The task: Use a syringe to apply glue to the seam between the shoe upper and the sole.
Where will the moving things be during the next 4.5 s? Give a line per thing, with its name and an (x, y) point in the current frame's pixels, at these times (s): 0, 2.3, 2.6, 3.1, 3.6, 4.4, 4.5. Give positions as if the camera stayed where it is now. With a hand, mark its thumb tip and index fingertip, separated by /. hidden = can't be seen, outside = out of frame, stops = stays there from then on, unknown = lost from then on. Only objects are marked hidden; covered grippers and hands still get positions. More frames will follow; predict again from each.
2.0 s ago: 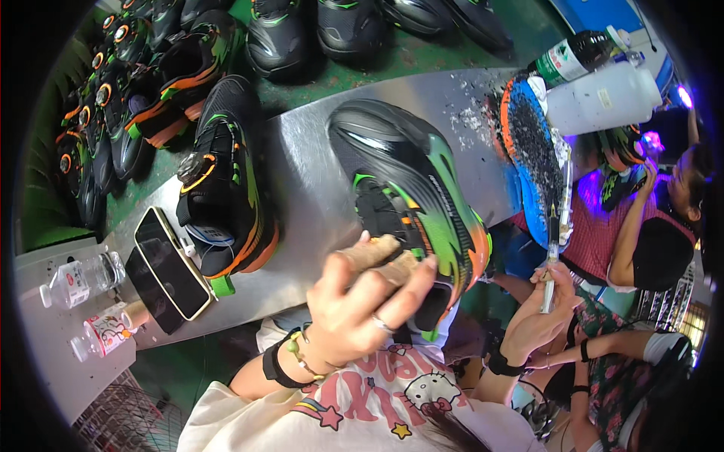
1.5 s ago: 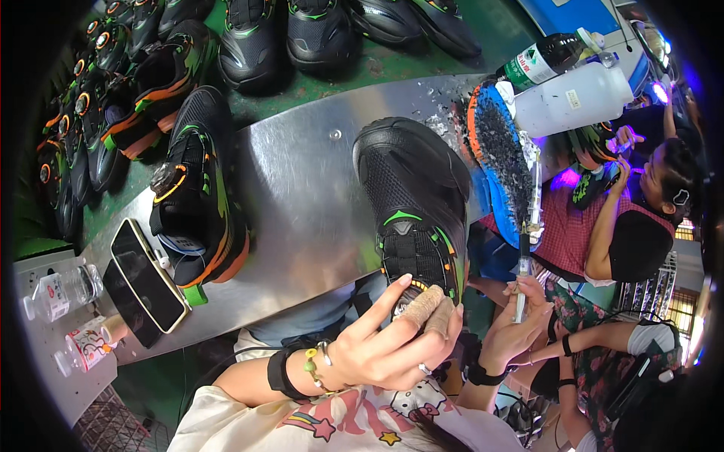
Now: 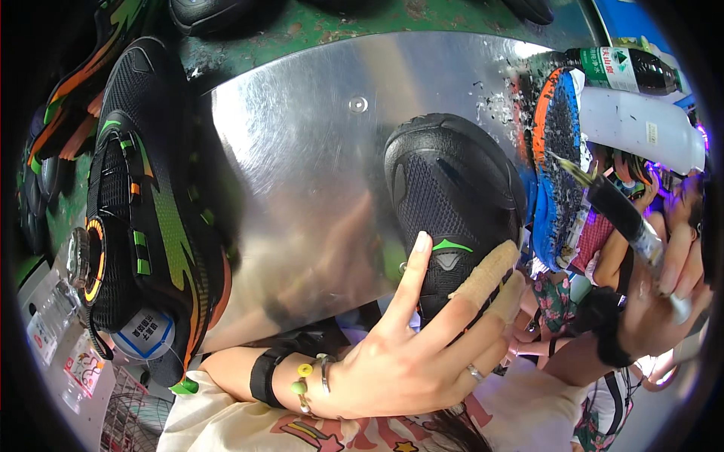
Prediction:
glue syringe with black wrap: (626, 217) (661, 188) (559, 130) (519, 154) stops
black, green and orange sneaker: (455, 232) (444, 236) (435, 246) (442, 274) (473, 267) (468, 229) (469, 228)
left hand: (476, 345)/(491, 321) (460, 350)/(483, 325) (458, 341)/(483, 315) (406, 325)/(470, 307) (412, 334)/(477, 340) (182, 296)/(132, 281) (180, 290)/(135, 277)

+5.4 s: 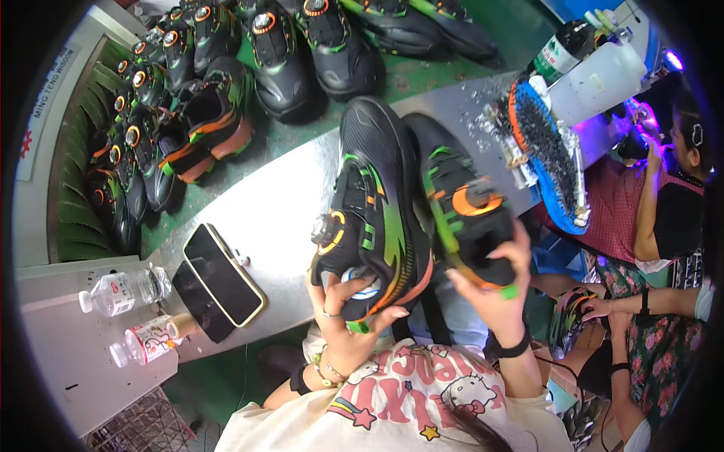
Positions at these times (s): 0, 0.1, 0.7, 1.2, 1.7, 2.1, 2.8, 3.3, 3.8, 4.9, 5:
black, green and orange sneaker: (462, 201) (455, 192) (451, 170) (443, 154) (434, 142) (458, 75) outside (487, 9) hidden (496, 15) (496, 15)
black, green and orange sneaker: (373, 215) (375, 207) (379, 175) (380, 178) (380, 174) (392, 103) outside (463, 19) hidden (482, 13) (482, 13)
left hand: (405, 309)/(367, 280) (409, 300)/(374, 271) (403, 267)/(406, 234) (406, 275)/(405, 229) (357, 273)/(340, 238) (352, 267)/(345, 238) (351, 272)/(349, 243) (350, 274)/(344, 243) (352, 265)/(351, 234) (344, 266)/(345, 254) (353, 266)/(355, 253)
right hand: (454, 274)/(494, 250) (449, 266)/(484, 241) (469, 267)/(496, 216) (423, 232)/(456, 229) (429, 200)/(448, 185) (482, 138)/(495, 138) outside (492, 24)/(498, 17) outside unknown

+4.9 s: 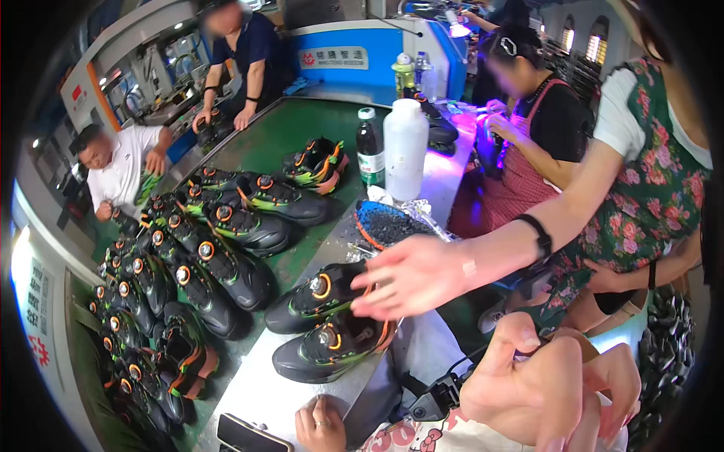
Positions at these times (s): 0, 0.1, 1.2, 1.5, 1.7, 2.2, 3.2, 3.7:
black, green and orange sneaker: (330, 348) (330, 348) (330, 348) (349, 336) (350, 333) (352, 323) (336, 336) (286, 354)
black, green and orange sneaker: (320, 297) (320, 297) (320, 297) (326, 295) (328, 293) (334, 286) (338, 287) (321, 286)
left hand: (326, 407)/(321, 400) (332, 405)/(327, 396) (336, 404)/(334, 389) (340, 401)/(335, 382) (334, 403)/(325, 379) (340, 398)/(321, 371) (360, 369)/(354, 348) (351, 354)/(317, 360)
right hand: (577, 299)/(607, 344) (549, 303)/(592, 338) (430, 296)/(416, 301) (403, 272)/(379, 282) (406, 277)/(386, 274) (414, 278)/(398, 263) (358, 308)/(363, 264) (341, 312)/(349, 268)

